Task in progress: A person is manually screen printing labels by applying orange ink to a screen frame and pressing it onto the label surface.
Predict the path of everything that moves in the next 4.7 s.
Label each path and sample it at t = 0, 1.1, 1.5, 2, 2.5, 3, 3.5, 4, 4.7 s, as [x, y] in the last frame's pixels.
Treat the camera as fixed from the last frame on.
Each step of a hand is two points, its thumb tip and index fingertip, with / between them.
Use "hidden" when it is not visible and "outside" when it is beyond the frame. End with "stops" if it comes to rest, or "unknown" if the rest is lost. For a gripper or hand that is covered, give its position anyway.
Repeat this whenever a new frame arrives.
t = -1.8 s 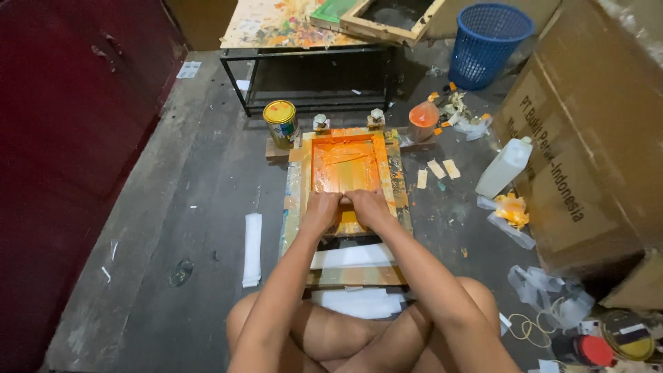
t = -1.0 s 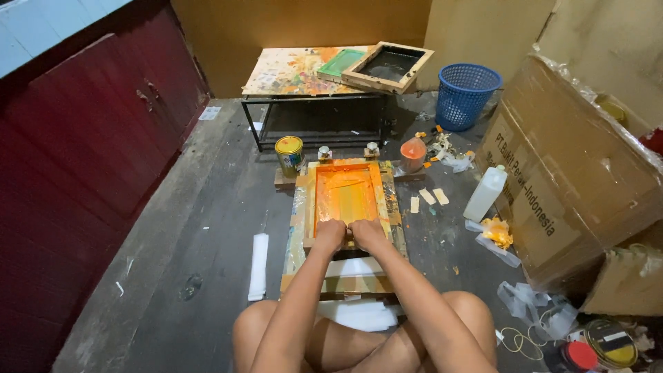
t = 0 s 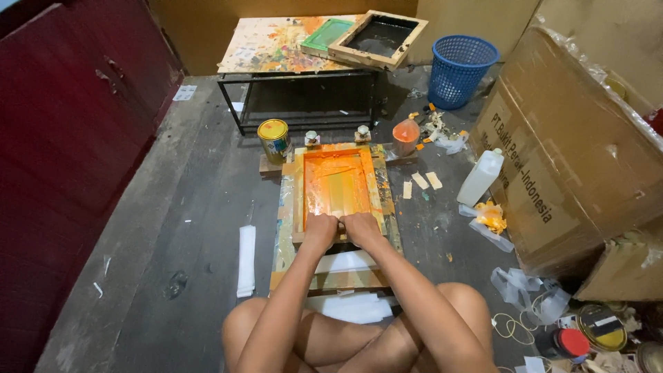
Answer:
wooden squeegee: [341, 222] [336, 212] [334, 168] [334, 166] [340, 204] [346, 221] [344, 225] stops
left hand: [329, 225]/[331, 227] [329, 221]/[333, 213] [329, 172]/[334, 166] [328, 166]/[332, 169] [333, 207]/[335, 210] [332, 228]/[333, 226] [330, 229]/[331, 230] [332, 228]/[333, 229] [337, 232]/[337, 227]
right hand: [350, 231]/[345, 226] [352, 214]/[345, 215] [340, 169]/[336, 168] [340, 165]/[335, 167] [352, 207]/[344, 207] [356, 230]/[346, 224] stops

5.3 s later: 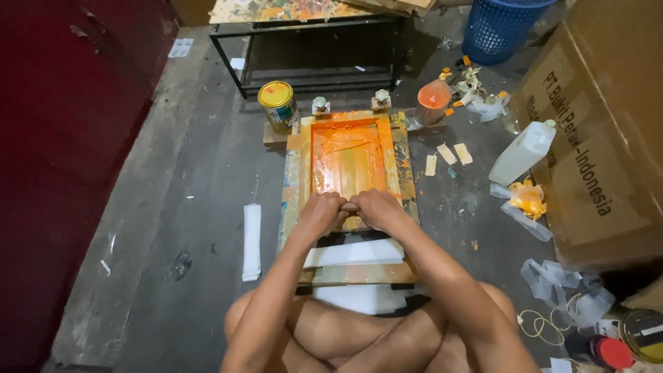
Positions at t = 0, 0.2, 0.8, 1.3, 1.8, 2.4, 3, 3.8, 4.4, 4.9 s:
wooden squeegee: [349, 205] [347, 179] [347, 142] [351, 186] [356, 209] [355, 213] [354, 214] [354, 214] [353, 211] [349, 158]
left hand: [342, 215]/[341, 210] [342, 186]/[344, 184] [341, 145]/[343, 141] [342, 190]/[344, 191] [341, 215]/[344, 215] [346, 213]/[345, 215] [344, 214]/[345, 218] [343, 216]/[345, 221] [346, 220]/[347, 211] [343, 162]/[347, 157]
right hand: [361, 212]/[358, 211] [361, 184]/[352, 184] [351, 140]/[347, 142] [362, 188]/[352, 187] [369, 219]/[357, 210] [364, 220]/[358, 214] [360, 219]/[358, 213] [360, 219]/[357, 214] [369, 213]/[361, 214] [365, 167]/[353, 164]

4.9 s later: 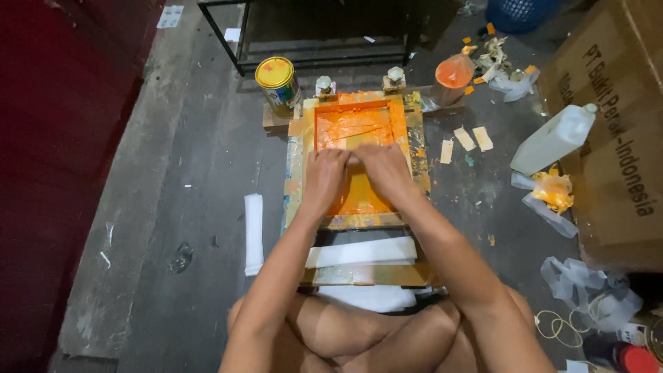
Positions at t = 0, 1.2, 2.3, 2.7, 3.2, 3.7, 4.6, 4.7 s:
wooden squeegee: [353, 159] [360, 204] [361, 215] [362, 210] [363, 210] [364, 203] [360, 211] [361, 211]
left hand: [347, 163]/[351, 156] [348, 211]/[344, 204] [346, 223]/[346, 220] [352, 216]/[351, 213] [351, 217]/[352, 216] [353, 209]/[357, 208] stops
right hand: [371, 169]/[358, 165] [380, 218]/[362, 207] [372, 219]/[371, 219] [373, 215]/[370, 216] [376, 213]/[370, 212] [376, 206]/[370, 204] [374, 212]/[366, 211] [375, 209]/[366, 209]

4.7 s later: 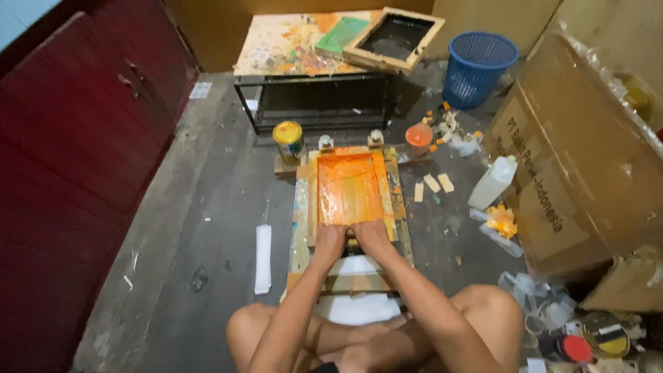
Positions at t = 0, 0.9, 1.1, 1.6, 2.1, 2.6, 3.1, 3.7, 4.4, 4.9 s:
wooden squeegee: [350, 231] [349, 169] [350, 165] [351, 189] [355, 227] [355, 235] [354, 237] [355, 237] [357, 224] [356, 217]
left hand: [344, 231]/[348, 232] [344, 172]/[349, 166] [345, 167]/[349, 164] [346, 192]/[349, 192] [344, 231]/[348, 231] [346, 237]/[350, 239] [347, 237]/[350, 240] [345, 238]/[350, 241] [349, 228]/[351, 226] [350, 219]/[351, 218]
right hand: [361, 230]/[355, 231] [357, 169]/[346, 165] [355, 163]/[349, 164] [356, 186]/[351, 190] [366, 231]/[357, 231] [365, 233]/[356, 233] [365, 238]/[355, 241] [368, 240]/[357, 239] [367, 227]/[357, 226] [364, 217]/[356, 222]

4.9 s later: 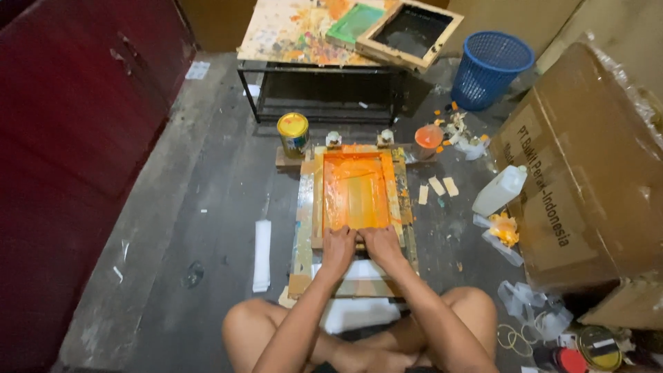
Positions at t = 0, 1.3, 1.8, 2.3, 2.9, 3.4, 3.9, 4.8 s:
wooden squeegee: [359, 236] [355, 167] [354, 168] [359, 217] [359, 238] stops
left hand: [354, 238]/[354, 237] [349, 170]/[353, 165] [349, 168]/[352, 169] [351, 218]/[355, 222] [352, 238]/[354, 243] [351, 238]/[355, 241] [354, 241]/[357, 244] [356, 246]/[357, 241]
right hand: [368, 237]/[359, 241] [363, 171]/[353, 164] [361, 166]/[356, 169] [366, 216]/[359, 219] [368, 239]/[360, 241] [366, 237]/[358, 238] [367, 236]/[359, 235] [373, 241]/[362, 238]

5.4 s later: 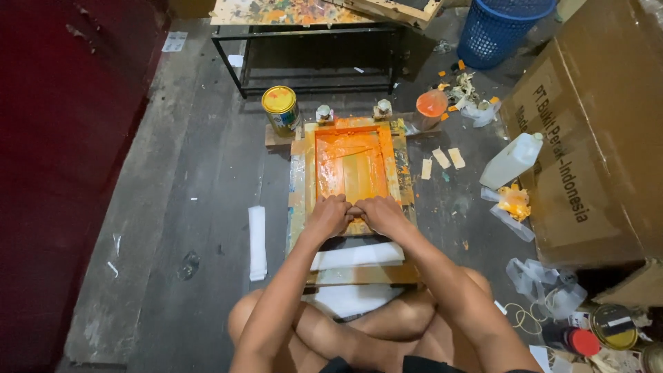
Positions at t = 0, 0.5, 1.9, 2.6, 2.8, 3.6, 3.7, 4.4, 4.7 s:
wooden squeegee: [353, 210] [349, 151] [358, 225] [359, 228] [359, 229] [359, 228] [358, 226] [359, 226] [359, 218]
left hand: [349, 218]/[348, 210] [341, 156]/[345, 148] [345, 230]/[347, 229] [346, 230]/[347, 230] [345, 231]/[347, 231] [348, 229]/[350, 229] [348, 229]/[351, 229] [349, 231]/[350, 228] [348, 225]/[349, 221]
right hand: [365, 213]/[358, 209] [358, 152]/[345, 146] [369, 230]/[358, 226] [369, 231]/[360, 230] [367, 230]/[362, 231] [372, 231]/[361, 230] [370, 230]/[361, 227] [370, 227]/[361, 223] [368, 222]/[363, 218]

